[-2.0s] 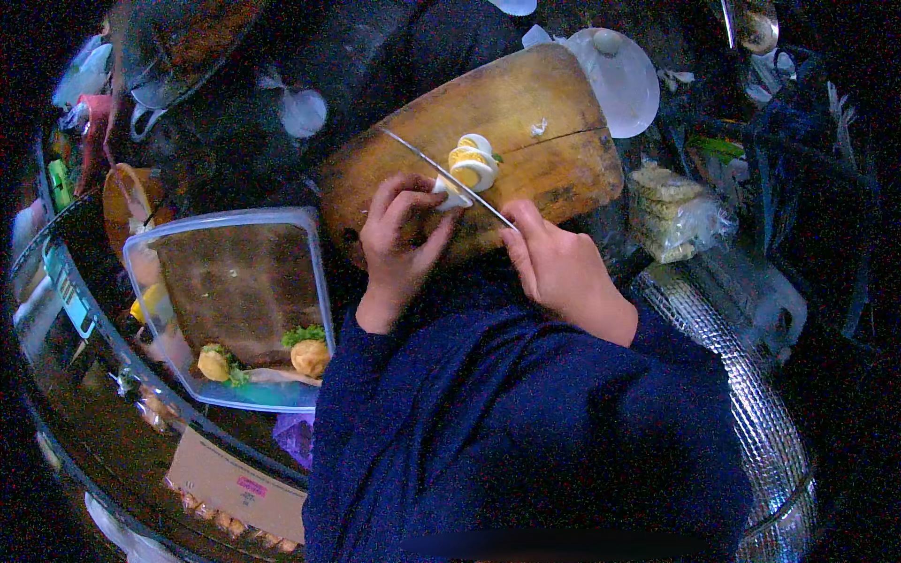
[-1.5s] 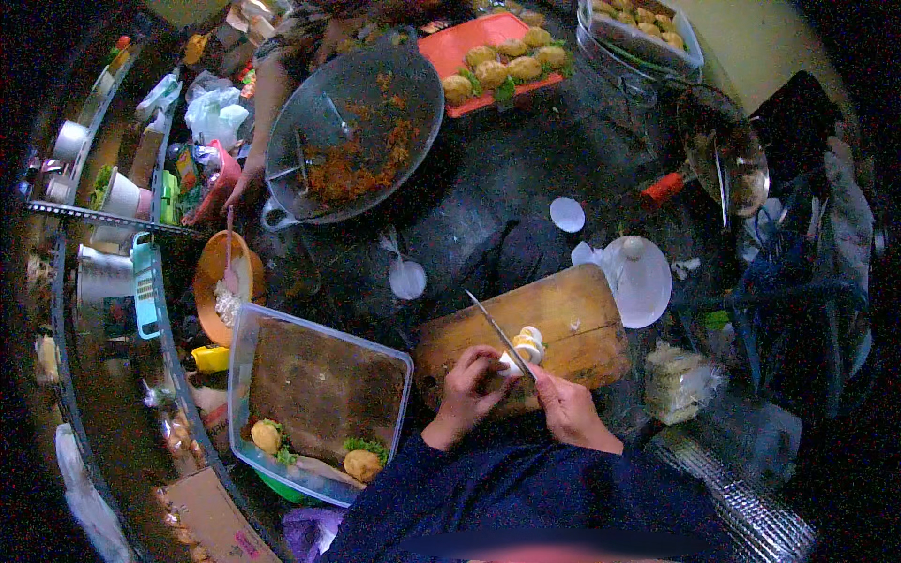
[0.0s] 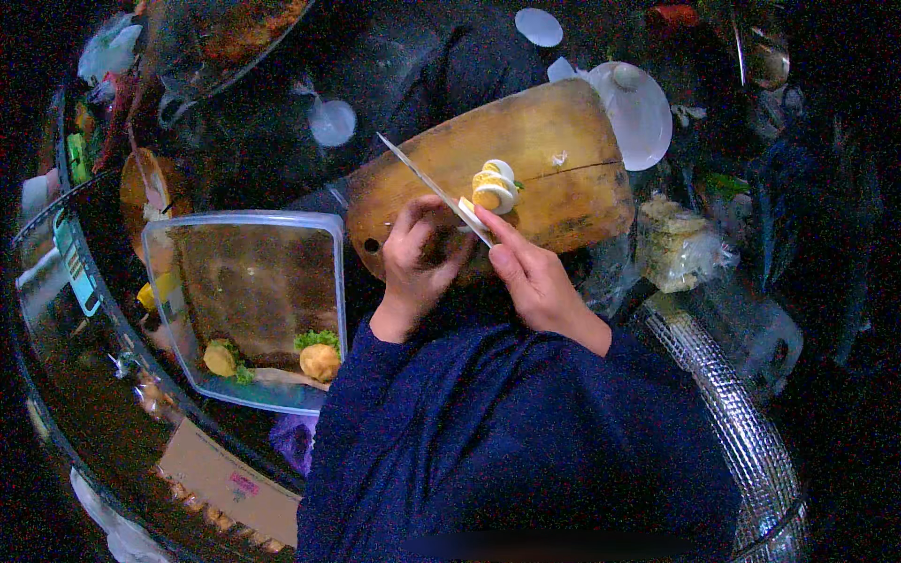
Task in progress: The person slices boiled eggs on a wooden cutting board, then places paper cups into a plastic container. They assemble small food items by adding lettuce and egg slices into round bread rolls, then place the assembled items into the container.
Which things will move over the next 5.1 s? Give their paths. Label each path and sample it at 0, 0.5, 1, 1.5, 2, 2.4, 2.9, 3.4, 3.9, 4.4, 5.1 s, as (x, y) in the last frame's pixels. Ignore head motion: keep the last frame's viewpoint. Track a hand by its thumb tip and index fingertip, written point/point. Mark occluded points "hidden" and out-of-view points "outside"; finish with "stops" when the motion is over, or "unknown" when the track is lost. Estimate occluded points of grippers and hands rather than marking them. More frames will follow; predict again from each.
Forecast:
kitchen knife with floral blade: (442, 194) (441, 203) (444, 204) (444, 202) (444, 203) (442, 203) (444, 198) (443, 192) (449, 194) (466, 199) (449, 195)
right hand: (493, 251)/(483, 204) (492, 255)/(485, 207) (486, 252)/(481, 209) (485, 247)/(480, 209) (486, 247)/(483, 210) (482, 247)/(479, 208) (486, 246)/(481, 207) (487, 244)/(487, 209) (487, 239)/(511, 223) (505, 239)/(524, 233) (497, 250)/(487, 218)

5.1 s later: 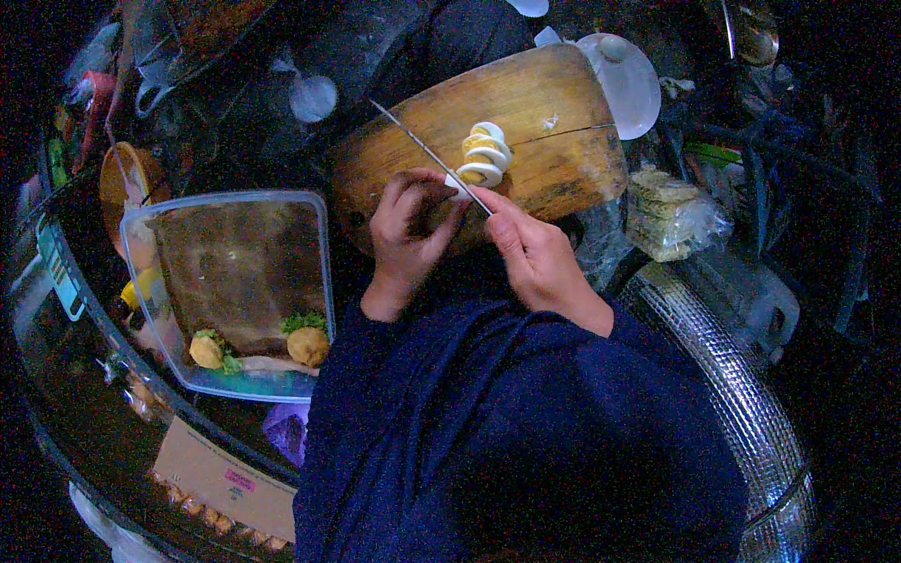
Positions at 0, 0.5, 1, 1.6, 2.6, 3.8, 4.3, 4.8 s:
kitchen knife with floral blade: (438, 163) (431, 178) (433, 177) (432, 170) (458, 162) (438, 180) stops
left hand: (456, 204)/(443, 186) (451, 210)/(433, 192) (449, 215)/(435, 199) (452, 209)/(440, 193) (458, 203)/(445, 185) (447, 209)/(429, 201) (449, 208)/(437, 193) (455, 209)/(446, 193)
right hand: (490, 219)/(478, 187) (486, 228)/(490, 199) (485, 220)/(493, 202) (480, 213)/(494, 206) (508, 209)/(503, 194) (490, 231)/(488, 204) (487, 226)/(493, 214) (484, 220)/(499, 213)

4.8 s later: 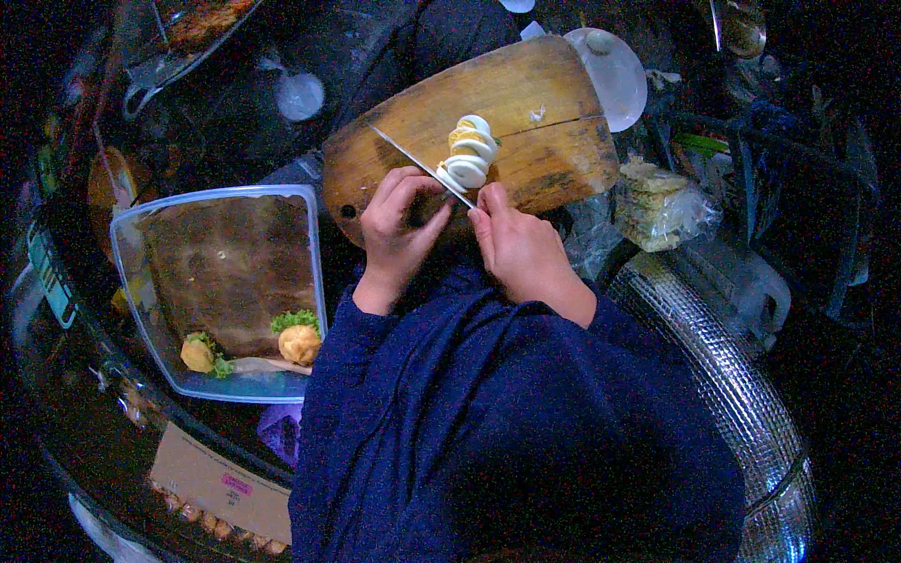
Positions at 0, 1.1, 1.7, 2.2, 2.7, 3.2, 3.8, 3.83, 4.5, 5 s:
kitchen knife with floral blade: (427, 170) (457, 170) (500, 150) (579, 10) (575, 12) (678, 8) (495, 97) (505, 105) (556, 59) (528, 56)
peeled boiled egg: (467, 155) (472, 152) (475, 162) (473, 157) (475, 157) (454, 175) stops
peeled boiled egg: (597, 42) (597, 42) (597, 42) (597, 42) (596, 43) (601, 77) (410, 190) (410, 191) (418, 194) (424, 191)
left hand: (444, 203)/(436, 186) (454, 193)/(432, 168) (440, 204)/(425, 184) (441, 217)/(432, 200) (435, 208)/(431, 195) (449, 187)/(450, 155) (401, 174)/(437, 152) (401, 175)/(439, 154) (412, 188)/(435, 151) (402, 171)/(446, 171)
right hand: (474, 213)/(489, 206) (514, 217)/(497, 208) (535, 205)/(531, 173) (590, 48)/(605, 17) (591, 50)/(604, 17) (607, 93)/(635, 46) (428, 208)/(492, 111) (430, 208)/(492, 115) (467, 166)/(514, 90) (457, 151)/(501, 60)

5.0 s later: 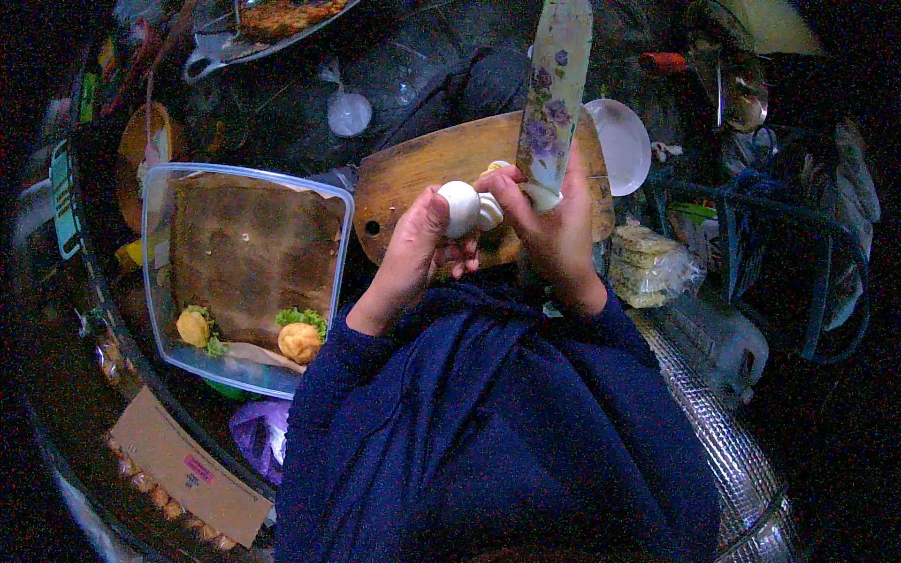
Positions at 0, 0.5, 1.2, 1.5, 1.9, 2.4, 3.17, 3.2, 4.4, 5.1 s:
kitchen knife with floral blade: (552, 115) (519, 108) (642, 88) (504, 110) (518, 100) (511, 102) (611, 98) (629, 93) (641, 99) (651, 134)
peeled boiled egg: (456, 208) (454, 210) (443, 204) (445, 202) (445, 205) (449, 207) (435, 207) (434, 206) (454, 186) (461, 185)
wooden cutting board: (484, 193) (484, 193) (484, 193) (484, 193) (484, 193) (484, 193) (484, 193) (484, 193) (496, 162) (499, 161)
left hand: (435, 193)/(468, 204) (432, 196)/(459, 199) (416, 185)/(459, 191) (409, 180)/(458, 188) (400, 180)/(459, 191) (403, 187)/(461, 189) (408, 189)/(448, 190) (407, 189)/(445, 190) (455, 205)/(443, 171) (461, 196)/(449, 179)
right hand: (482, 186)/(529, 117) (477, 182)/(512, 121) (598, 133)/(643, 95) (466, 197)/(500, 121) (467, 184)/(507, 104) (468, 177)/(505, 113) (551, 148)/(600, 106) (574, 138)/(627, 104) (616, 126)/(636, 112) (621, 156)/(646, 149)

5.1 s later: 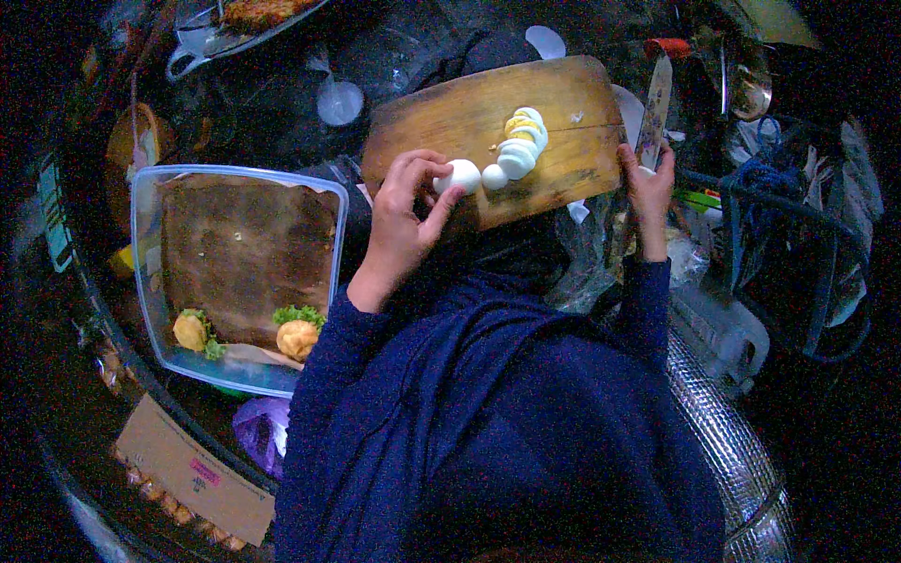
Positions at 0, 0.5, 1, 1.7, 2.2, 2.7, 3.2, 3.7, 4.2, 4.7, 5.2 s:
kitchen knife with floral blade: (653, 120) (626, 120) (485, 186) (468, 195) (465, 187) (465, 178) (467, 176) (470, 179) (470, 181) (465, 194) (461, 187)
left hand: (457, 186)/(445, 168) (463, 199)/(457, 181) (461, 203)/(459, 187) (455, 207)/(451, 184) (458, 207)/(454, 186) (460, 208)/(459, 185) (463, 207)/(465, 182) (466, 205)/(467, 181) (463, 208)/(462, 187) (458, 208)/(453, 188) (456, 209)/(450, 187)
right hand: (623, 142)/(648, 134) (616, 172)/(622, 155) (516, 248)/(518, 224) (506, 260)/(508, 236) (507, 269)/(507, 224) (504, 257)/(506, 221) (512, 246)/(504, 224) (511, 244)/(509, 226) (509, 254)/(512, 224) (506, 268)/(509, 231) (499, 264)/(503, 227)

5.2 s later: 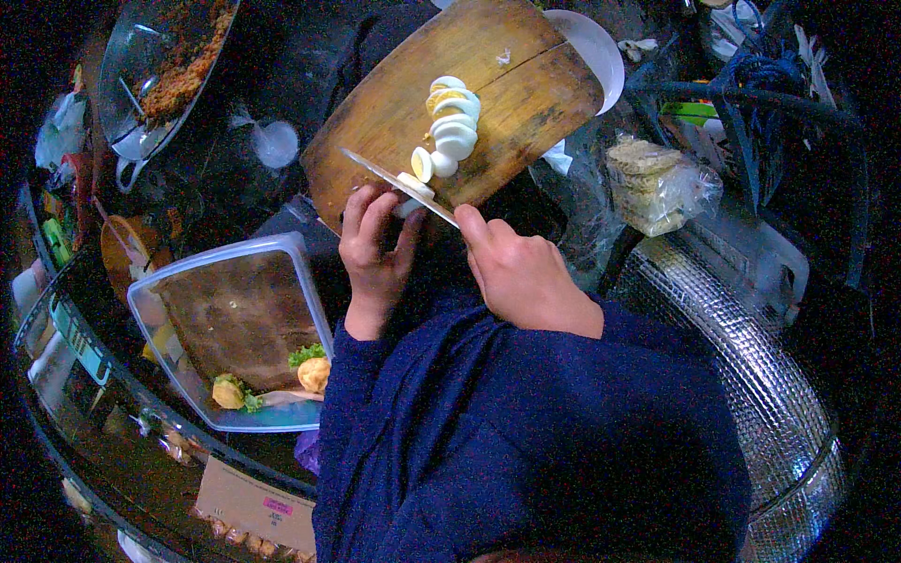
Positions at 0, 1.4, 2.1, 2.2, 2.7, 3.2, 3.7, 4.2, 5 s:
kitchen knife with floral blade: (407, 190) (402, 178) (413, 180) (410, 173) (411, 154) (417, 157) (417, 201) (416, 203) (404, 194)
right hand: (474, 255)/(465, 216) (463, 233)/(460, 212) (472, 228)/(475, 210) (464, 215)/(466, 197) (461, 197)/(462, 181) (471, 214)/(473, 195) (488, 258)/(483, 227) (480, 258)/(480, 232) (471, 249)/(465, 216)

